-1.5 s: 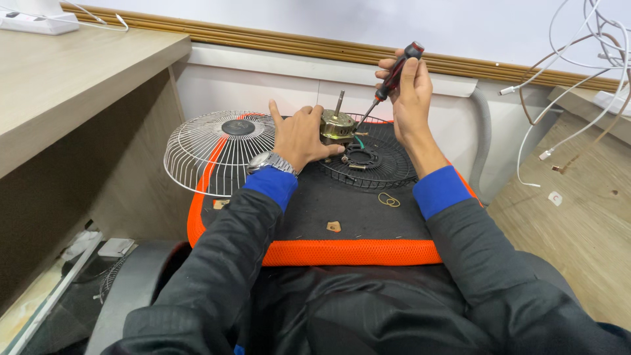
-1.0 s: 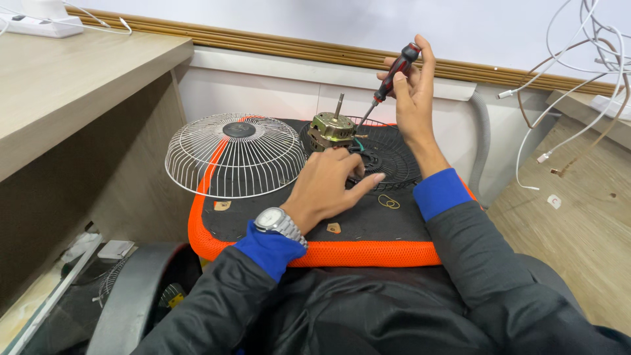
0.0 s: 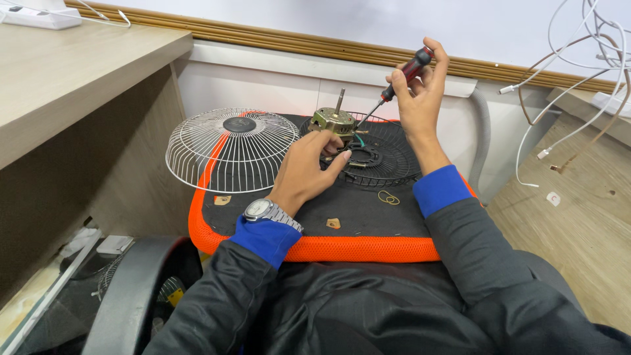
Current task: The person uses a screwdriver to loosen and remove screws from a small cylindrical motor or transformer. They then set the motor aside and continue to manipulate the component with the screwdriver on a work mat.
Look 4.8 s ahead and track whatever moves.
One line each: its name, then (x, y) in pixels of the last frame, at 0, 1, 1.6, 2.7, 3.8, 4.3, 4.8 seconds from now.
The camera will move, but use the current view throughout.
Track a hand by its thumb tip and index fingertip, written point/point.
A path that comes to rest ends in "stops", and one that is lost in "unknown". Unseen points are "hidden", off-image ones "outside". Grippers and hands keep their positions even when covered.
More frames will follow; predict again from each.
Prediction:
red and black screwdriver: (392, 90) (394, 93) (403, 95) (350, 112) (352, 96) (288, 145) (295, 170)
white wire fan grille: (234, 148) (234, 148) (234, 148) (231, 131) (268, 88) (219, 81) (230, 85)
left hand: (347, 153)/(337, 146) (344, 154)/(336, 160) (307, 124)/(292, 111) (183, 100)/(179, 107) (301, 113)/(286, 108) (241, 94)/(221, 88) (252, 108)/(236, 103)
right hand: (395, 74)/(429, 43) (399, 70)/(430, 45) (432, 65)/(432, 56) (322, 141)/(355, 108) (333, 96)/(357, 99) (280, 180)/(255, 177) (297, 177)/(272, 160)

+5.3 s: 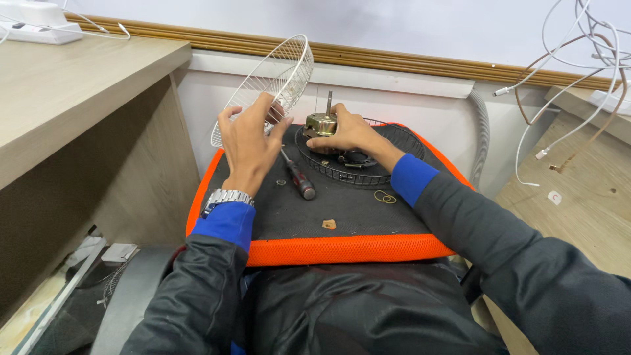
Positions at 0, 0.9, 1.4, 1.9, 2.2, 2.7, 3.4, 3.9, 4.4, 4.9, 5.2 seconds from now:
red and black screwdriver: (295, 173) (295, 173) (295, 173) (295, 173) (295, 173) (295, 173) (295, 173) (295, 173) (288, 183) (293, 158) (297, 143)
brass-colored fan motor: (323, 132) (369, 99) (399, 58) (368, 79) (369, 76) (368, 87) (362, 90) (317, 121) (300, 137) (305, 138) (309, 139)
white wire fan grille: (268, 90) (295, 107) (357, 128) (358, 136) (365, 127) (406, 125) (412, 130) stops
black wire fan grille: (361, 156) (361, 156) (361, 156) (361, 156) (368, 148) (404, 138) (408, 145) stops
left hand: (288, 119)/(276, 113) (322, 132)/(312, 122) (368, 160)/(367, 145) (354, 187)/(353, 159) (375, 176)/(364, 157) (416, 166)/(404, 155) (383, 163)/(372, 129) (306, 167)/(276, 128) (295, 162)/(266, 152) (281, 141)/(282, 132) (282, 127)/(280, 119)
right hand: (313, 147)/(335, 113) (358, 99)/(376, 92) (383, 60)/(413, 33) (355, 89)/(372, 57) (356, 85)/(375, 52) (355, 94)/(373, 61) (350, 102)/(372, 65) (306, 138)/(324, 99) (291, 155)/(309, 114) (306, 163)/(313, 113) (311, 158)/(313, 99)

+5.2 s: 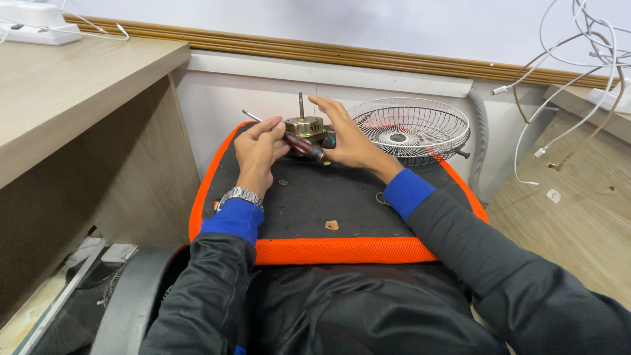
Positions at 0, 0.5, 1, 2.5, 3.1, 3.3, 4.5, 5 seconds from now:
red and black screwdriver: (292, 139) (310, 119) (351, 90) (361, 94) (355, 94) (355, 95) (355, 90) (350, 90)
left hand: (281, 127)/(280, 119) (299, 109)/(301, 107) (324, 138)/(271, 111) (301, 126)/(303, 122) (313, 151)/(297, 124) (312, 165)/(289, 123) (297, 152)/(286, 113) (299, 150)/(286, 115)
right hand: (310, 157)/(311, 99) (315, 129)/(316, 98) (359, 83)/(374, 69) (375, 86)/(407, 69) (370, 82)/(402, 63) (370, 83)/(404, 63) (369, 77)/(400, 63) (362, 77)/(392, 63)

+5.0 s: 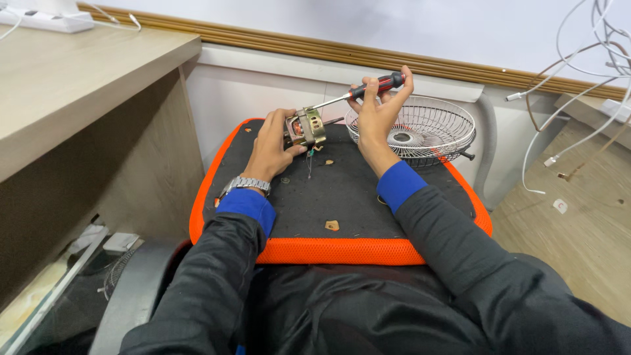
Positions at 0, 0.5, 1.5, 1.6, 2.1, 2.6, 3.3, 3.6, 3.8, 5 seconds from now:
left hand: (305, 149)/(294, 113) (299, 149)/(288, 115) (317, 143)/(298, 110) stops

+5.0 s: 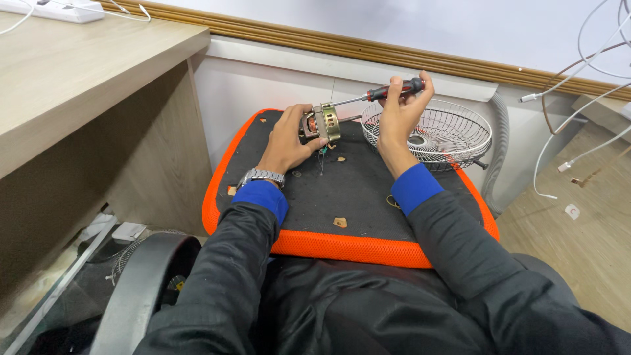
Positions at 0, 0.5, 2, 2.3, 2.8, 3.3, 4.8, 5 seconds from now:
right hand: (398, 82)/(420, 74) (398, 81)/(419, 71) (428, 73)/(399, 68) (431, 95)/(404, 83) (435, 86)/(408, 75) (400, 75)/(419, 70) (403, 85)/(419, 75) (403, 86)/(423, 73)

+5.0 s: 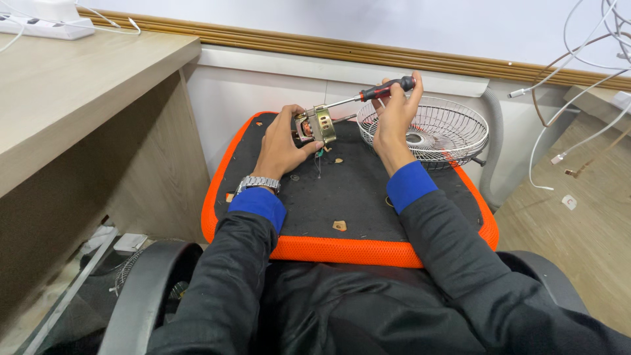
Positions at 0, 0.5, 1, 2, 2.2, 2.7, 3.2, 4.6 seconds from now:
left hand: (320, 145)/(300, 111) (322, 147)/(303, 113) (321, 148)/(302, 113) (318, 144)/(300, 112) (318, 145)/(300, 113) (318, 145)/(302, 111) (316, 146)/(299, 114) (334, 136)/(300, 109)

